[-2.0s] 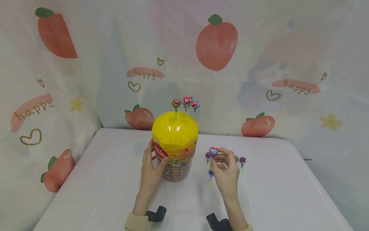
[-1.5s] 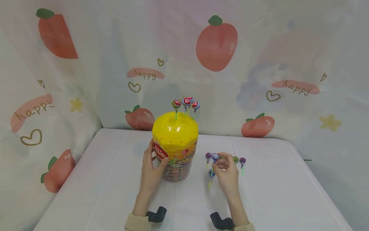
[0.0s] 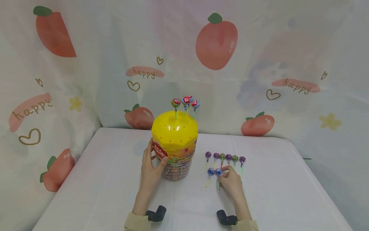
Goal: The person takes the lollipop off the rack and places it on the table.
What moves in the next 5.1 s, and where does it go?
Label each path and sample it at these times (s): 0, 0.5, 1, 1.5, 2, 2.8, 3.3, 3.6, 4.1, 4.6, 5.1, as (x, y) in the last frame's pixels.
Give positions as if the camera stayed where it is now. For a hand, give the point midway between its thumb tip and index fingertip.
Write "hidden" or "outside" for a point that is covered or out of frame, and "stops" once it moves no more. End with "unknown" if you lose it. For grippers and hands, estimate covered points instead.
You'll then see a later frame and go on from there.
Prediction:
right hand: (227, 174) (226, 174) (228, 173) (228, 165) (221, 146) (211, 120) (206, 111) (203, 107) stops

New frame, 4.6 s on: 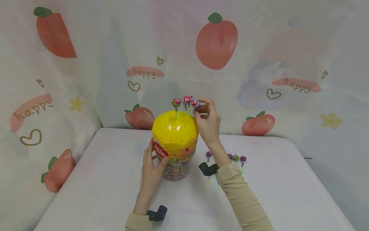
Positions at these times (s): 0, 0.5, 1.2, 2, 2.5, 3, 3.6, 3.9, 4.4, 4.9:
blue lollipop with green stick: (195, 105) (196, 105) (195, 105) (202, 100) (209, 110) (213, 122) (216, 141) (218, 146) (219, 156) (222, 161)
right hand: (203, 106) (203, 106) (202, 106) (208, 100) (214, 110) (218, 122) (221, 141) (223, 146) (225, 156) (227, 162)

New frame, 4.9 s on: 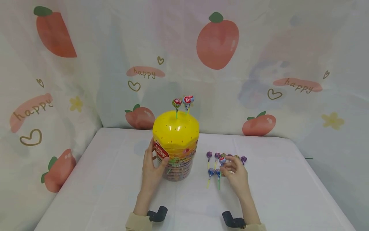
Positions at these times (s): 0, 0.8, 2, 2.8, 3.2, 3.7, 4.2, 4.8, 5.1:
blue lollipop with green stick: (223, 162) (228, 171) (226, 175) stops
right hand: (228, 162) (235, 171) (234, 175) (235, 169) (232, 161) (227, 144) (222, 127) (208, 111) (201, 107)

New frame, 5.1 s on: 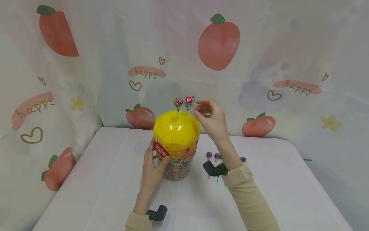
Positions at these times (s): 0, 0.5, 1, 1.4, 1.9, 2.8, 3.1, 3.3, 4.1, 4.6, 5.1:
blue lollipop with red logo: (188, 102) (188, 102) (188, 102) (188, 100) (196, 100) (219, 125) (220, 136) (221, 143) (229, 163) (231, 170) (232, 175)
right hand: (202, 108) (196, 104) (194, 103) (195, 102) (202, 101) (223, 127) (225, 137) (226, 145) (235, 164) (238, 172) (241, 177)

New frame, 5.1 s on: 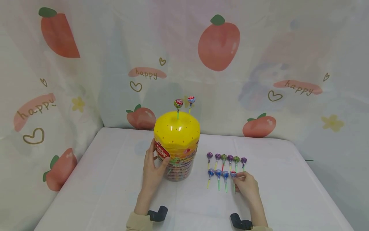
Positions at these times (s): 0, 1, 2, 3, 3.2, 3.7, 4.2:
right hand: (241, 177) (242, 178) (234, 153) (210, 123) (206, 119) (192, 109) (185, 106)

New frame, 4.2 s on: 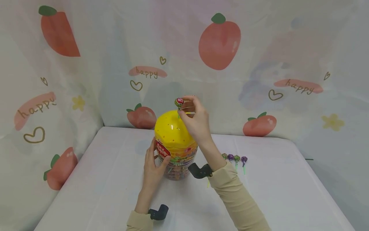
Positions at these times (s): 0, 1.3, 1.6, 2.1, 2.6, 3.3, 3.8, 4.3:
green lollipop with green stick: (179, 104) (187, 100) (196, 103) (212, 116) (221, 131) (228, 151) (232, 158) (238, 162)
right hand: (186, 105) (193, 101) (202, 104) (216, 115) (226, 131) (234, 152) (238, 158) (243, 163)

